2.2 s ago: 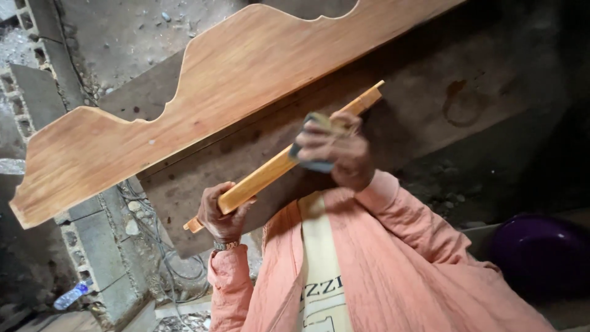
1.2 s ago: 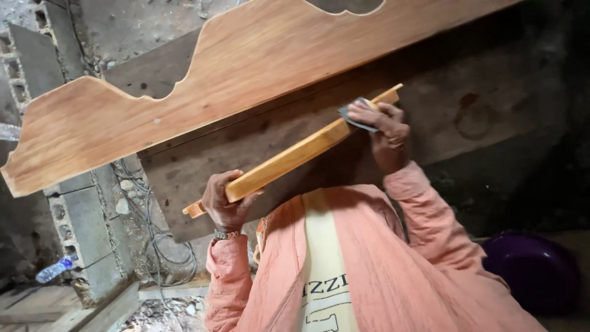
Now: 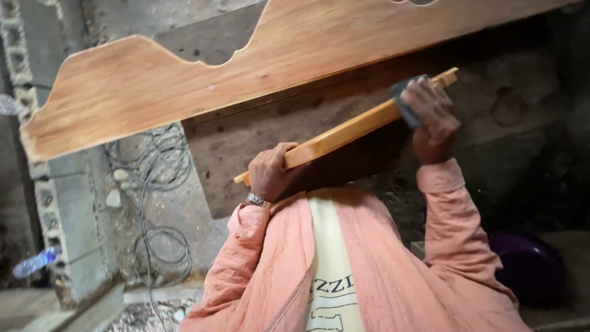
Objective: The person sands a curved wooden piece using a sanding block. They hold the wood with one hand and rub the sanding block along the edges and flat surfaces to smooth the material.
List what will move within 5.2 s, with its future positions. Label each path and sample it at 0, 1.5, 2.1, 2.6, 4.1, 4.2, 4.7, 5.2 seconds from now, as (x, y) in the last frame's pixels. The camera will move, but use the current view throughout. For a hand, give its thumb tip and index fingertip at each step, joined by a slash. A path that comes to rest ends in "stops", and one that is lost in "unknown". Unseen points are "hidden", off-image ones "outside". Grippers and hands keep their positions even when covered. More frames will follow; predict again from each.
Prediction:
small curved orange wooden panel: (346, 133) (347, 111) (354, 100) (353, 91) (354, 113) (352, 116) (347, 123) (347, 117)
gray sanding block: (412, 101) (457, 77) (487, 54) (480, 34) (481, 81) (466, 84) (477, 91) (467, 91)
left hand: (304, 168)/(296, 148) (286, 159)/(274, 142) (277, 153)/(259, 142) (270, 142)/(251, 133) (272, 137)/(259, 143) (274, 140)/(258, 140) (260, 142)/(241, 130) (278, 178)/(244, 157)
right hand: (407, 109)/(396, 96) (447, 91)/(448, 100) (496, 46)/(486, 53) (489, 30)/(470, 34) (483, 85)/(476, 84) (469, 88)/(461, 94) (476, 90)/(469, 96) (463, 83)/(455, 93)

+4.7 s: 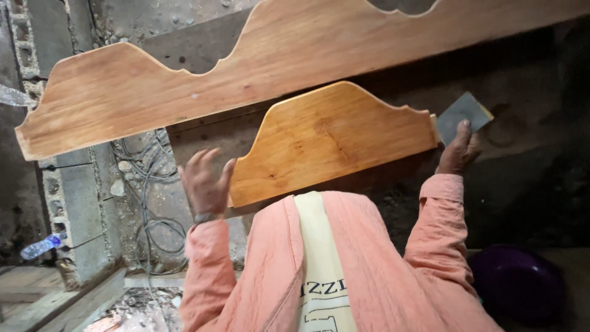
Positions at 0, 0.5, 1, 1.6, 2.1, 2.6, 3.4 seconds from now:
small curved orange wooden panel: (332, 140) (327, 140) (326, 134) (323, 136) (316, 139) (314, 140) (311, 142)
gray sanding block: (464, 118) (453, 119) (441, 112) (306, 144) (320, 123) (376, 90) (359, 95)
left hand: (237, 163)/(218, 151) (257, 196)/(224, 175) (268, 198)/(226, 170) (262, 197)/(226, 164) stops
right hand: (462, 118)/(456, 122) (448, 111)/(442, 118) (434, 119)/(433, 131) (309, 154)/(299, 142) (321, 121)/(325, 111) (369, 96)/(370, 80) (340, 106)/(340, 89)

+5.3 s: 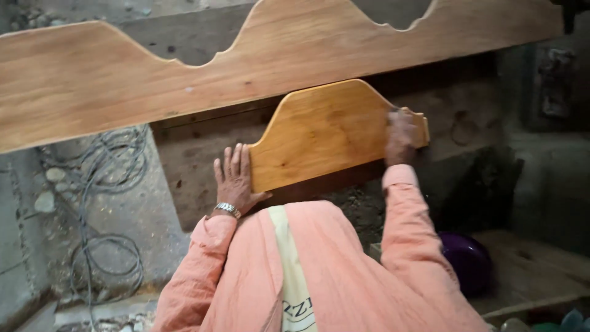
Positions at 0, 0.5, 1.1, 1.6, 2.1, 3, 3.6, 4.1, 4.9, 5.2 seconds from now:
small curved orange wooden panel: (332, 135) (340, 130) (339, 128) (335, 132) (338, 137) (331, 130) (326, 131) (325, 137) (317, 140) (314, 142)
gray sanding block: (400, 119) (298, 145) (310, 138) (381, 122) (409, 133) (389, 130) (369, 135) (328, 124) (338, 135) (241, 166)
left hand: (270, 199)/(246, 149) (271, 193)/(248, 143) (272, 194)/(249, 144) (271, 195)/(248, 146) (271, 196)/(248, 147) (270, 195)/(246, 146) (274, 193)/(228, 170) stops
right hand: (397, 125)/(400, 113) (307, 150)/(297, 137) (322, 138)/(318, 129) (393, 114)/(395, 124) (411, 135)/(415, 124) (397, 138)/(399, 129) (375, 144)/(358, 135) (336, 132)/(322, 129) (349, 140)/(334, 139) (253, 171)/(237, 174)

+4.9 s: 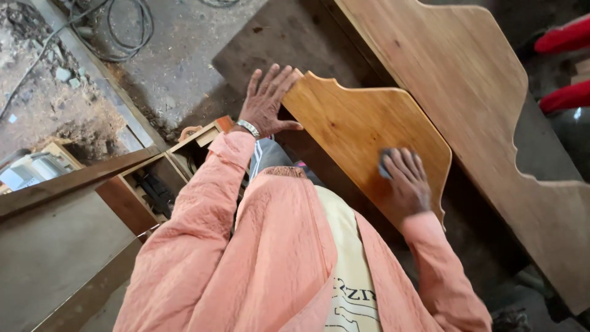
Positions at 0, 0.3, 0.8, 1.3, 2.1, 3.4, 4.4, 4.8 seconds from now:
small curved orange wooden panel: (376, 145) (373, 142) (373, 144) (371, 144) (376, 152) (393, 161) stops
gray sanding block: (393, 162) (311, 83) (437, 190) (329, 88) (330, 120) (389, 123) (391, 116) (430, 174)
left hand: (303, 130)/(295, 75) (300, 131)/(295, 77) (300, 129)/(295, 74) (299, 130)/(294, 74) (301, 131)/(295, 75) (357, 125)/(367, 95) (357, 119)/(362, 90) (355, 118)/(362, 90)
right hand: (392, 176)/(386, 160) (311, 98)/(301, 83) (426, 195)/(433, 179) (321, 102)/(320, 84) (321, 134)/(317, 115) (380, 134)/(386, 117) (383, 124)/(391, 108) (412, 174)/(433, 161)

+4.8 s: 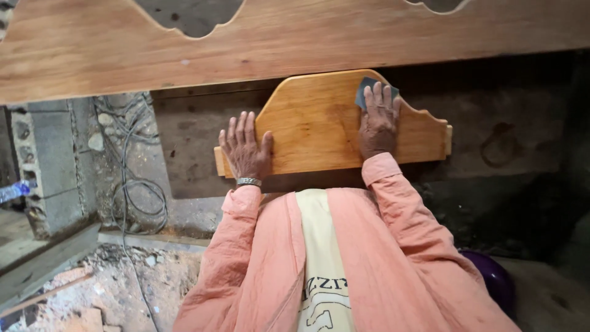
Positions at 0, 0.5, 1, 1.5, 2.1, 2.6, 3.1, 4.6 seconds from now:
gray sanding block: (376, 95) (300, 96) (356, 113) (361, 93) (273, 101) (301, 91) (398, 101) (391, 114)
left hand: (270, 132)/(251, 113) (266, 135)/(246, 114) (263, 137)/(249, 114) (264, 141)/(243, 114) (264, 142)/(240, 115) (268, 142)/(243, 114) (268, 141)/(244, 114) (309, 139)/(287, 114)
right hand: (365, 109)/(364, 85) (304, 109)/(294, 91) (362, 125)/(360, 105) (354, 105)/(362, 87) (283, 110)/(267, 96) (312, 103)/(303, 81) (394, 112)/(395, 93) (387, 123)/(384, 105)

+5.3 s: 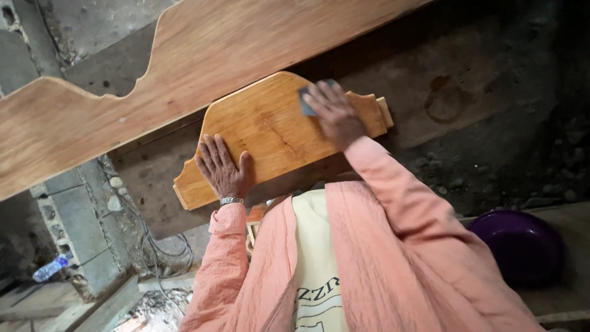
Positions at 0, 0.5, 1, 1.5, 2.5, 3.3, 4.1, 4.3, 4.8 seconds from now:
gray sanding block: (316, 98) (337, 110) (355, 125) (307, 121) (347, 119) (308, 135) (259, 147) (248, 140) (270, 125)
left hand: (246, 154)/(217, 137) (246, 153)/(216, 137) (245, 153)/(216, 137) (243, 153)/(215, 137) (243, 152)/(217, 137) (241, 152)/(216, 138) (235, 152)/(214, 138) (221, 162)/(202, 149) (208, 173)/(179, 166)
right hand: (320, 112)/(304, 97) (336, 122)/(324, 109) (352, 133)/(340, 120) (315, 128)/(298, 120) (355, 130)/(336, 119) (317, 147)/(301, 138) (268, 156)/(249, 150) (257, 150)/(242, 143) (275, 138)/(259, 128)

